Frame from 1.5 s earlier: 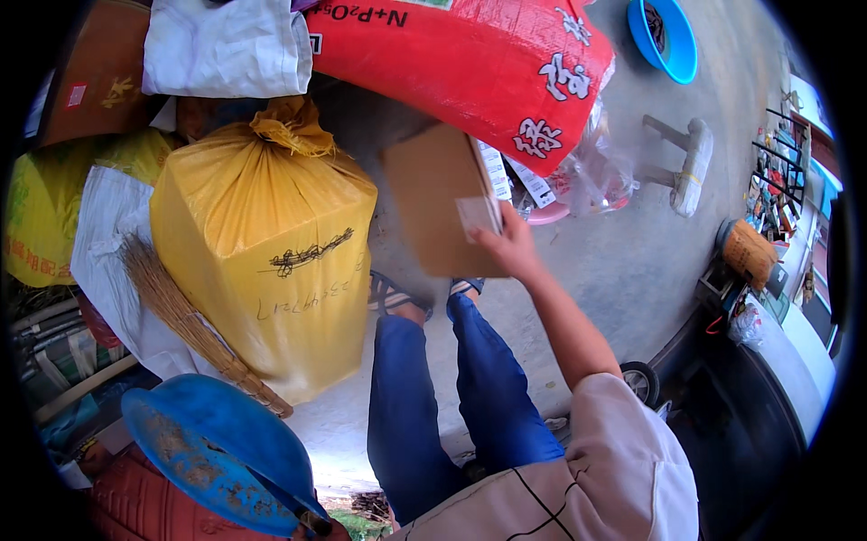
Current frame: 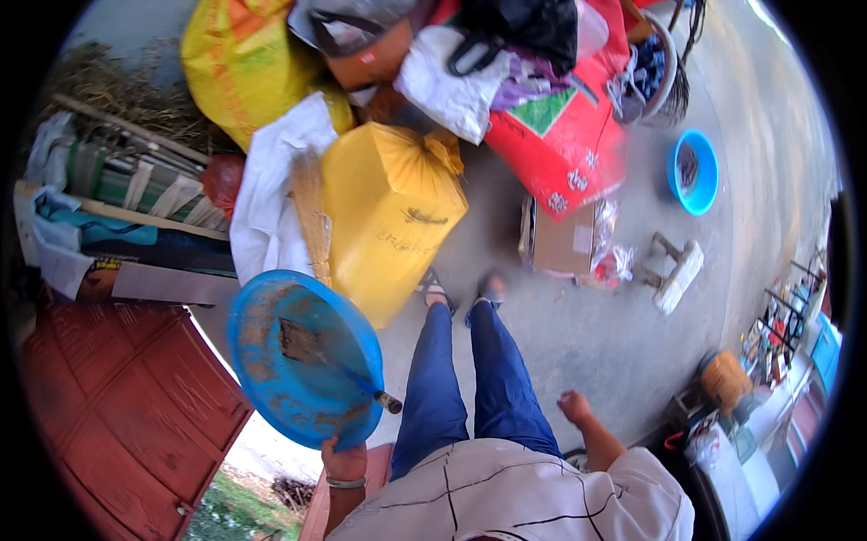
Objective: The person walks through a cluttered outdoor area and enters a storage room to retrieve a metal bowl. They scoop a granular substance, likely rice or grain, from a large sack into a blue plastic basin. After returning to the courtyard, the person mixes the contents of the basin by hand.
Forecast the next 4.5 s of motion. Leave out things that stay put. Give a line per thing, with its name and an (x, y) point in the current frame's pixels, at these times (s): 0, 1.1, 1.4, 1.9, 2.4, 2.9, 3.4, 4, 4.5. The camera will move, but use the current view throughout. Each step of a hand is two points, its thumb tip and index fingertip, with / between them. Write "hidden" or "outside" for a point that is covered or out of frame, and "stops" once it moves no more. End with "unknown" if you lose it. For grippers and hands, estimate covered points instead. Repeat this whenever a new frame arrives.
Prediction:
blue plastic basin: (305, 360) (236, 340) (243, 310) (221, 242) (219, 221) (231, 202) (231, 193) (224, 192) (225, 174)
metal spatula with blue handle: (336, 364) (266, 325) (282, 292) (270, 236) (260, 211) (260, 186) (260, 183) (251, 183) (253, 164)
left hand: (335, 439)/(336, 418) (301, 425)/(299, 403) (304, 400)/(302, 373) (254, 354)/(259, 317) (236, 306)/(245, 284) (256, 286)/(258, 279) (251, 286)/(252, 276) (232, 266)/(240, 259) (225, 254)/(236, 245)
right hand: (559, 402)/(564, 397) (606, 175)/(599, 175) (603, 105)/(597, 106) outside outside outside outside outside outside

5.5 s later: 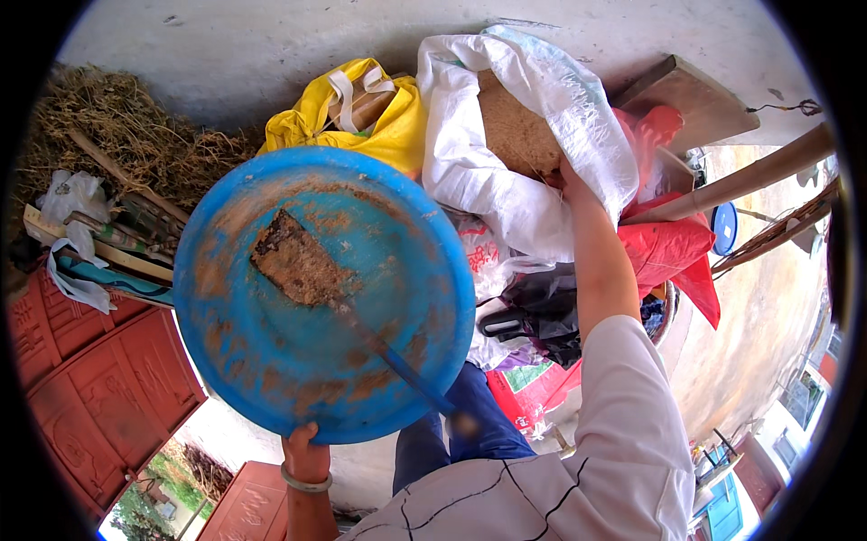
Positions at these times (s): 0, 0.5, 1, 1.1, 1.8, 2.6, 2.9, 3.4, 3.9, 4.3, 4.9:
blue plastic basin: (324, 295) (350, 278) (388, 255) (393, 256) (406, 245) (411, 244) (414, 246) (402, 263) (407, 265) (411, 266) (404, 271)
metal bowl: (528, 142) (542, 131) (544, 118) (544, 110) (393, 204) (374, 277) (482, 149) (529, 128) (582, 93) (535, 94) (515, 98)
metal spatula with blue handle: (352, 319) (377, 299) (422, 283) (422, 279) (459, 301) (469, 310) (465, 307) (457, 323) (462, 328) (465, 328) (456, 332)
left hand: (312, 428)/(298, 385) (320, 412)/(311, 370) (337, 373)/(341, 339) (340, 362)/(346, 333) (355, 336)/(365, 320) (360, 340)/(365, 319) (362, 345)/(364, 318) (357, 367)/(357, 333) (360, 376)/(358, 346) (367, 377)/(364, 346) (361, 382)/(355, 346)
right hand: (562, 145)/(563, 147) (576, 131)/(569, 132) (579, 128)/(570, 126) (583, 124)/(572, 122) (480, 203)/(451, 152) (468, 235)/(427, 203) (536, 166)/(530, 148) (562, 147)/(553, 151) (593, 105)/(606, 84) (532, 116)/(553, 96) (522, 122)/(520, 116)

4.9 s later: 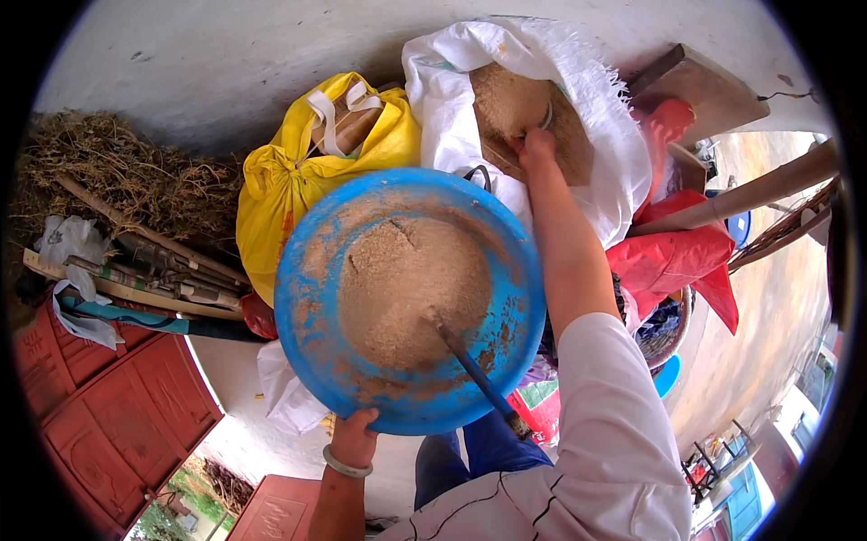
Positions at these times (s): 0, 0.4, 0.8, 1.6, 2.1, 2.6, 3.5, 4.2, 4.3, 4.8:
metal bowl: (518, 104) (515, 122) (520, 122) (391, 245) (388, 255) (490, 188) (575, 84) (561, 113) (561, 119) (540, 158)
metal spatula with blue handle: (466, 361) (476, 359) (474, 354) (476, 348) (485, 356) stops
left hand: (370, 416)/(362, 379) (378, 412)/(371, 377) (380, 400)/(377, 373) (384, 385)/(391, 364) (385, 381)/(396, 368) (385, 383)/(391, 369) (388, 402)/(388, 371) (391, 400)/(391, 380) (390, 402)/(390, 377) (391, 393)/(396, 374)
right hand: (526, 128)/(524, 121) (546, 131)/(549, 124) (550, 143)/(550, 128) (468, 258)/(435, 216) (461, 263)/(405, 249) (547, 201)/(533, 165) (587, 94)/(581, 73) (555, 130)/(575, 109) (550, 128)/(569, 113) (564, 139)/(571, 125)

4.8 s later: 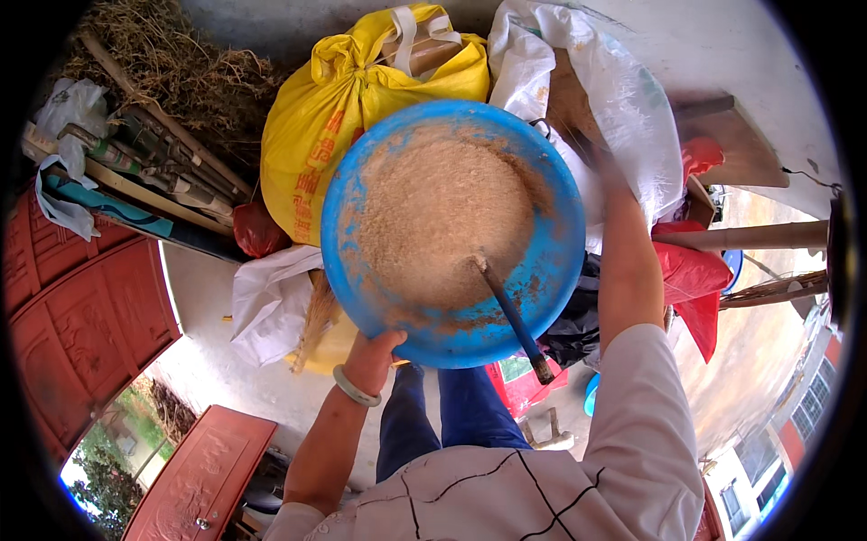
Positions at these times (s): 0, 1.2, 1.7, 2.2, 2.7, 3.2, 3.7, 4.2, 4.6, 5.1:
blue plastic basin: (452, 233) (443, 300) (320, 427) (261, 444) (282, 478) (306, 503) (328, 522) (333, 507) (320, 507) (328, 509)
metal bowl: (583, 143) (449, 285) (270, 470) (222, 495) (275, 522) (300, 540) outside outside outside outside
metal spatula with blue handle: (507, 307) (502, 370) (389, 472) (310, 463) (310, 478) (316, 497) (325, 508) (324, 487) (310, 487) (313, 488)
left hand: (400, 330)/(407, 311) (387, 387)/(394, 361) (317, 469)/(320, 448) (301, 478)/(300, 463) (329, 505)/(325, 490) (347, 519)/(342, 508) (363, 533)/(359, 524) (366, 515)/(364, 505) (346, 515)/(346, 505) (351, 517)/(351, 505)
right hand: (610, 133)/(619, 124) (529, 315)/(493, 286) (341, 485)/(272, 499) (239, 499)/(214, 509) (263, 511)/(250, 519) (282, 532)/(277, 537) outside outside outside outside

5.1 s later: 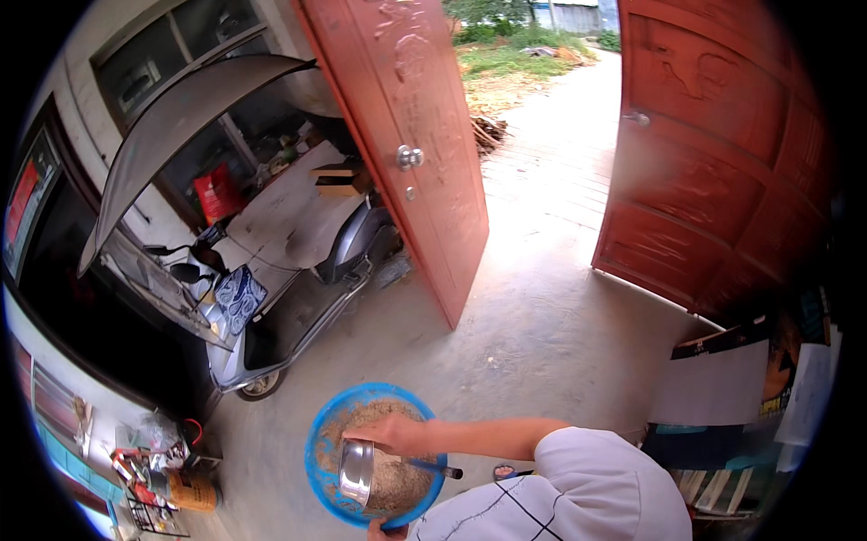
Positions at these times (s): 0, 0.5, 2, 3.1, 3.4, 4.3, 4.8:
blue plastic basin: (375, 454) (335, 484) outside hidden hidden hidden hidden
metal bowl: (356, 471) (313, 479) outside hidden hidden hidden hidden
metal spatula with blue handle: (427, 465) (386, 475) (211, 533) outside hidden hidden hidden
left hand: (378, 515)/(390, 509) (371, 534)/(373, 527) outside unknown
right hand: (371, 448)/(344, 436) (325, 452)/(301, 450) (168, 533)/(161, 536) unknown

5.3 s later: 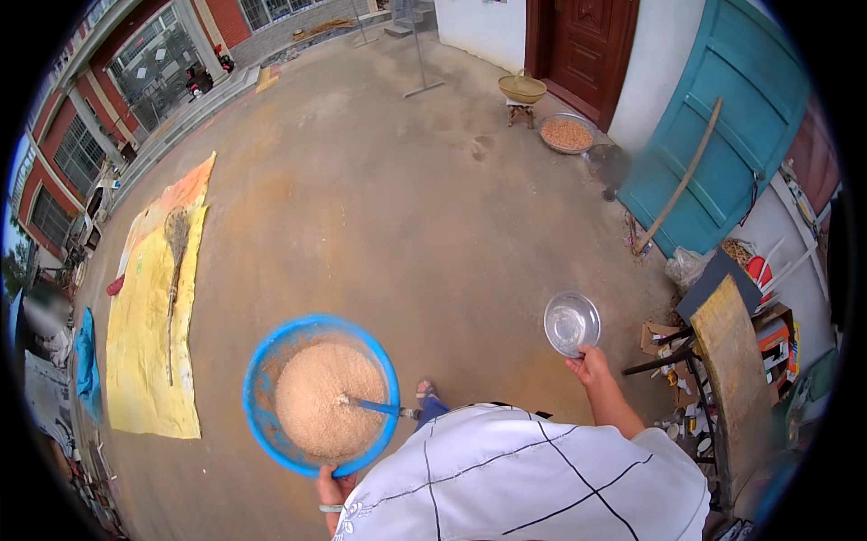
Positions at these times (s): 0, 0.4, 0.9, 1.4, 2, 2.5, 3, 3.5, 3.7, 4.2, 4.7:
blue plastic basin: (321, 395) (312, 244) (323, 169) (353, 105) (390, 69) (423, 48) (478, 38) (523, 37) (536, 36) (550, 30) (552, 28)
metal bowl: (572, 323) (578, 346) (522, 182) (513, 184) (503, 105) (509, 102) (536, 74) (550, 23) (551, 15) (559, 7) (552, 9)
metal spatula with blue handle: (373, 406) (351, 258) (353, 179) (373, 115) (405, 78) (434, 57) (484, 46) (519, 42) (529, 38) (544, 31) (547, 27)
left hand: (335, 466)/(337, 453) (299, 300)/(304, 295) (311, 199)/(315, 201) (335, 121)/(339, 124) (374, 77)/(377, 81) (406, 53)/(409, 56) (459, 40)/(463, 44) (503, 36)/(506, 40) (516, 33)/(520, 38) (532, 27)/(535, 32) (534, 24)/(538, 29)
right hand: (581, 349)/(577, 347) (579, 361)/(575, 358) (525, 195)/(524, 197) (510, 191)/(510, 194) (501, 110)/(501, 114) (503, 103)/(504, 107) (533, 74)/(533, 77) (555, 19)/(556, 23) (556, 10)/(559, 14) stops

